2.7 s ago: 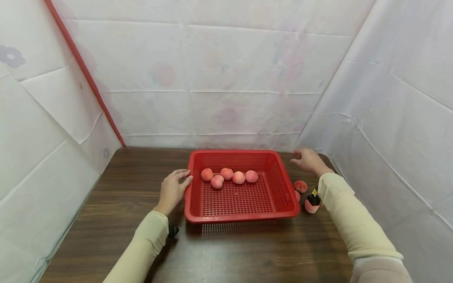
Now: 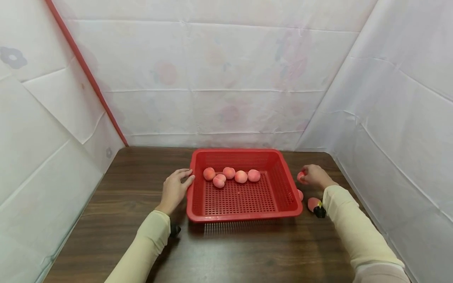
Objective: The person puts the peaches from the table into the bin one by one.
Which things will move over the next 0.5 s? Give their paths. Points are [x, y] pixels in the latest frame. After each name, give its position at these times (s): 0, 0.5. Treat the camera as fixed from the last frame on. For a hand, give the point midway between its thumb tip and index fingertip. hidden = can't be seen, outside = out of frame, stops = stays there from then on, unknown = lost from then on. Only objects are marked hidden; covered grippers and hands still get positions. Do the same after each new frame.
reddish peach with dark stem: [302, 177] [302, 165]
right hand: [296, 176] [296, 163]

